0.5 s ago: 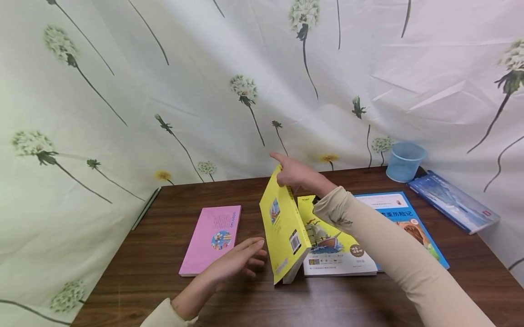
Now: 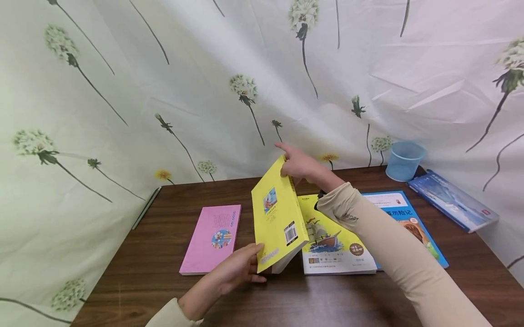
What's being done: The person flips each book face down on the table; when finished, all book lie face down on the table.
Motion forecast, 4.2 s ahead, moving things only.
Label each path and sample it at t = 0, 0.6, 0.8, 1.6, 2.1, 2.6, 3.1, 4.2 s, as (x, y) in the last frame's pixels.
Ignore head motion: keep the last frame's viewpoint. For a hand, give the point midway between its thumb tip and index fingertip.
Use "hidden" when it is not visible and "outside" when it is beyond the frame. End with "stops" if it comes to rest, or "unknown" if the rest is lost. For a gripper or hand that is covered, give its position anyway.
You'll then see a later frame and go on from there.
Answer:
yellow book with small picture on back cover: (278, 216) (280, 215) (283, 214) (282, 219) (279, 223) (276, 226) (274, 230) (271, 234)
left hand: (256, 245) (256, 244) (252, 245) (242, 243) (237, 241) (230, 239) (229, 241) (225, 245)
right hand: (268, 158) (272, 155) (275, 156) (283, 169) (283, 176) (283, 181) (280, 185) (277, 190)

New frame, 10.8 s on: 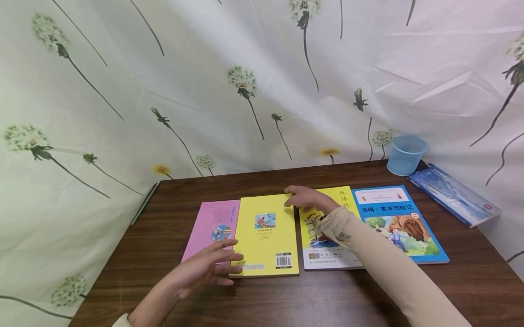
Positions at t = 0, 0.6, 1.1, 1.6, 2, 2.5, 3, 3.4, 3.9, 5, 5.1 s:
left hand: (225, 244) (259, 241) (286, 240) (295, 245) (295, 247) (296, 251) (296, 254) (298, 252) (295, 254) (295, 243) (297, 243)
right hand: (273, 197) (275, 197) (281, 193) (310, 190) (324, 190) (329, 192) stops

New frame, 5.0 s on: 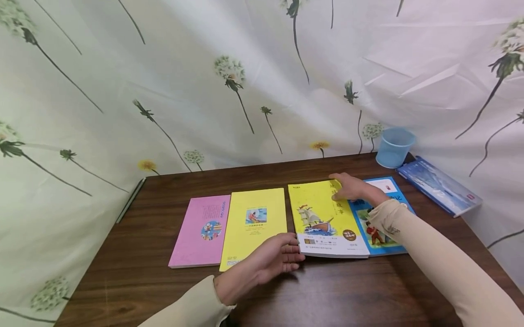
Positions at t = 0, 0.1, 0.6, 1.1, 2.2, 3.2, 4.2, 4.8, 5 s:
left hand: (287, 239) (288, 239) (293, 239) (290, 239) (288, 237) (290, 236) (293, 235) (295, 233) (295, 230)
right hand: (319, 187) (320, 186) (320, 183) (320, 185) (312, 180) (271, 190) (271, 185) (269, 183) (270, 180)

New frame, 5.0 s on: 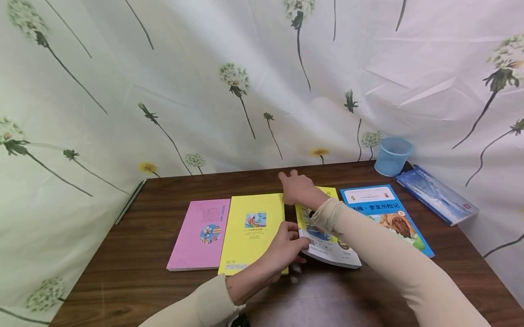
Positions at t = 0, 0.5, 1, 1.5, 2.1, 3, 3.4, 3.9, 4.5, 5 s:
yellow and white book with sailing ship cover: (325, 227) (326, 227) (328, 228) (332, 229) (336, 227) (331, 214) (332, 211) (335, 210) (333, 209) (334, 200)
left hand: (295, 234) (295, 232) (297, 230) (305, 227) (312, 232) (308, 238) (310, 240) (304, 241) (298, 237) (295, 231)
right hand: (271, 185) (273, 183) (275, 182) (280, 177) (290, 169) (314, 160) (321, 153) (328, 154) (329, 153) (332, 146)

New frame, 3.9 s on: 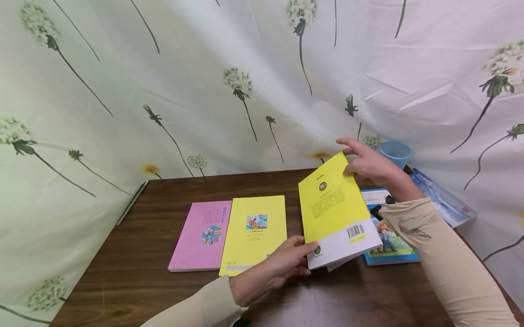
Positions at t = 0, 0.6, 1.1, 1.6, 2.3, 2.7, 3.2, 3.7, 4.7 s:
yellow and white book with sailing ship cover: (336, 212) (333, 210) (334, 202) (335, 209) (331, 221) (326, 225) (323, 230) (321, 231) (323, 235)
left hand: (305, 242) (299, 238) (296, 232) (295, 236) (290, 241) (291, 245) (285, 244) (283, 245) (280, 245)
right hand: (329, 156) (330, 156) (333, 149) (335, 159) (331, 178) (325, 181) (322, 188) stops

